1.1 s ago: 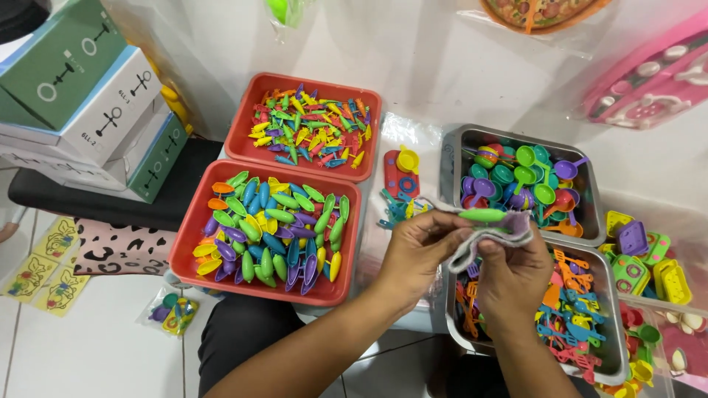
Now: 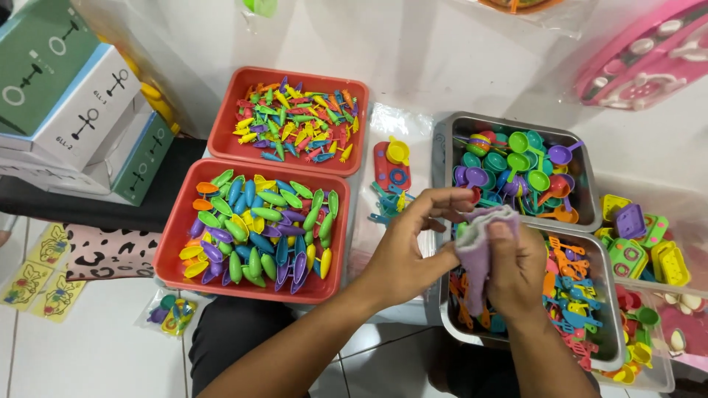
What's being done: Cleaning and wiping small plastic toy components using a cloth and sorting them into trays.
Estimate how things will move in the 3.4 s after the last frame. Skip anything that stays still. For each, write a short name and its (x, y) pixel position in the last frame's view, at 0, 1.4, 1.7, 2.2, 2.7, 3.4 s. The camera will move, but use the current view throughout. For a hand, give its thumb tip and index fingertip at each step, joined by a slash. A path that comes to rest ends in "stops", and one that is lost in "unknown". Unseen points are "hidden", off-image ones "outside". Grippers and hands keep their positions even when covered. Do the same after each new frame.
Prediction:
purple and white cloth: (480, 248) (483, 233) (520, 227) (493, 222) (476, 234) (462, 239)
green plastic toy piece: hidden (458, 211) (419, 211) hidden hidden hidden
left hand: (464, 247)/(473, 193) (456, 222)/(464, 188) (403, 212)/(418, 183) (488, 246)/(466, 192) (467, 234)/(469, 236) (461, 250)/(452, 201)
right hand: (496, 228)/(474, 231) (486, 223)/(479, 228) (601, 196)/(532, 179) (514, 216)/(508, 203) (477, 235)/(485, 224) (479, 229)/(478, 220)

